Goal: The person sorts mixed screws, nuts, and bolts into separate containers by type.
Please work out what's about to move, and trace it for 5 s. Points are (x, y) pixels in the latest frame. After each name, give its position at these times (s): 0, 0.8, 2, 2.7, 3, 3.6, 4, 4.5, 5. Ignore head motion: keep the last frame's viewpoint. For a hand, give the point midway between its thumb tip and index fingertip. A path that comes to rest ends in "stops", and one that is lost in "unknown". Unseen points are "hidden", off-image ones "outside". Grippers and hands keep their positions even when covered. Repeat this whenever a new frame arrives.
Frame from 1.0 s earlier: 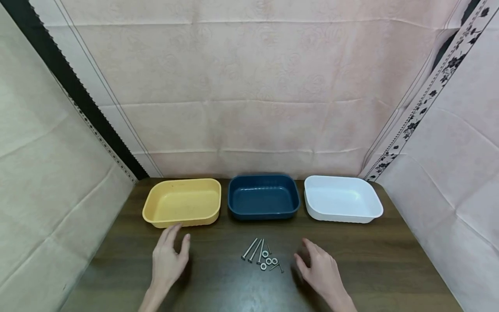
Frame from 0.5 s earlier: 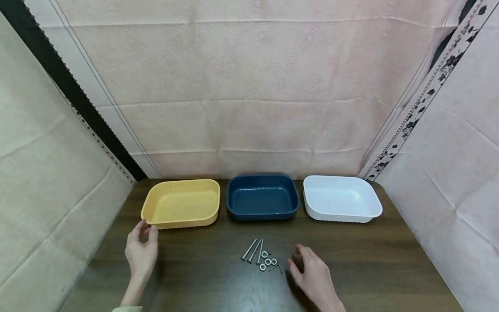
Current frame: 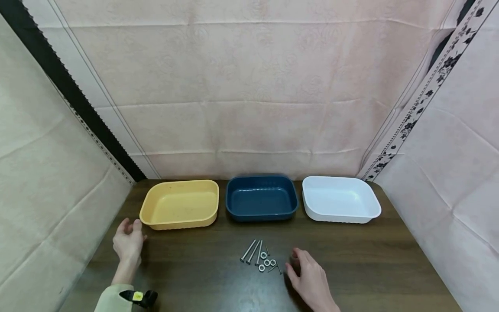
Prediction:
small dark screw: (280, 270) (280, 270) (279, 269) (280, 267) (282, 264) (277, 245) (269, 234) (255, 225) (235, 218)
left hand: (130, 219) (137, 216) stops
right hand: (288, 258) (283, 263) (276, 266) (279, 267) (282, 264) (276, 246) (268, 238) (254, 228) (235, 219)

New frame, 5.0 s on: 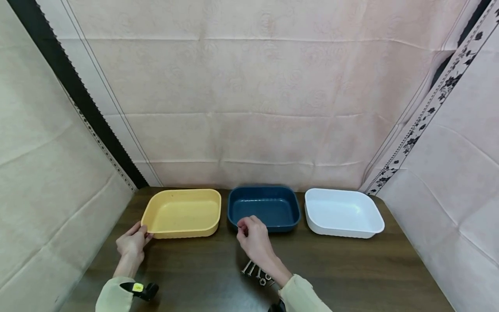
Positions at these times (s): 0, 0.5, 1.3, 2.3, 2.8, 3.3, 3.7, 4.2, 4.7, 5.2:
small dark screw: (238, 227) (221, 221) (206, 218) (201, 218) (200, 224) (200, 224) hidden hidden hidden hidden
right hand: (237, 229) (221, 223) (205, 219) (200, 218) (202, 216) (214, 218) (227, 224) (252, 234) (266, 246) (270, 254)

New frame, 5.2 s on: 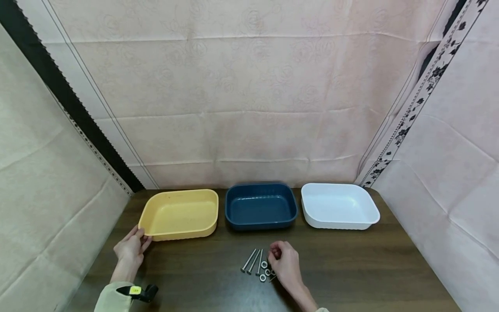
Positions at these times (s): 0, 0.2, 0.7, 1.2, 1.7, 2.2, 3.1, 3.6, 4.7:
tiny dark screw: hidden hidden hidden (269, 257) (269, 255) (268, 248) (254, 235) (242, 229) (217, 216)
right hand: (269, 251) (268, 253) (266, 256) (266, 257) (268, 258) (267, 250) (252, 238) (241, 231) (216, 217)

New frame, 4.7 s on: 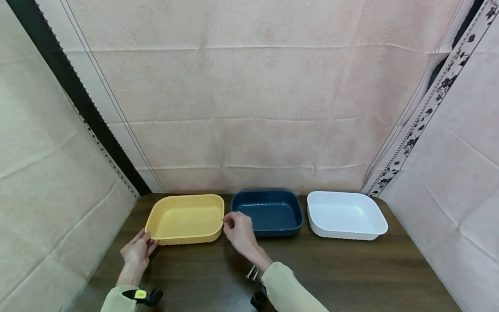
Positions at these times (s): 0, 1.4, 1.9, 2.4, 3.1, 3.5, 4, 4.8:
tiny dark screw: (224, 221) (207, 219) (205, 218) (205, 218) (205, 232) stops
right hand: (222, 222) (204, 220) (204, 220) (203, 220) (222, 216) (230, 221) (246, 232) (271, 257)

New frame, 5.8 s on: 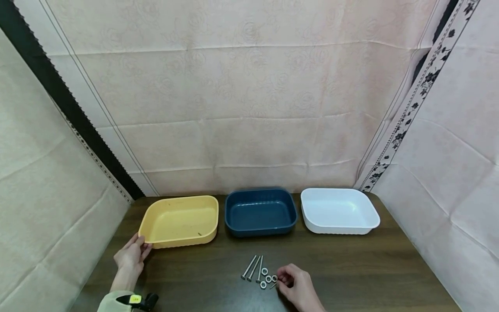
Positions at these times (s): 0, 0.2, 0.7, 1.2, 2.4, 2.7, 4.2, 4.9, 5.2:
thin dark screw: (274, 286) (274, 286) (273, 286) (272, 286) (272, 273) (267, 262) (207, 222) (200, 219) (199, 219)
right hand: (275, 280) (273, 282) (271, 284) (269, 288) (272, 271) (266, 261) (210, 223) (202, 221) (202, 221)

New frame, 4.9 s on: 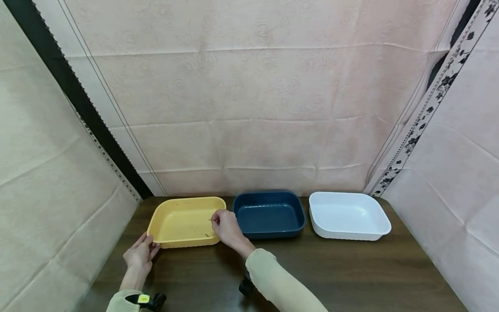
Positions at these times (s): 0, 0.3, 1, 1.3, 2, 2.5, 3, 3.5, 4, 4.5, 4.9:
left hand: (147, 234) (147, 234) (147, 234) (147, 234) (147, 234) (147, 234) (147, 234) (147, 234) (141, 238) (151, 236) (182, 240)
right hand: (210, 222) (210, 222) (209, 223) (208, 224) (214, 222) (230, 224) (243, 227) (252, 233) (257, 235) (266, 238) (272, 241)

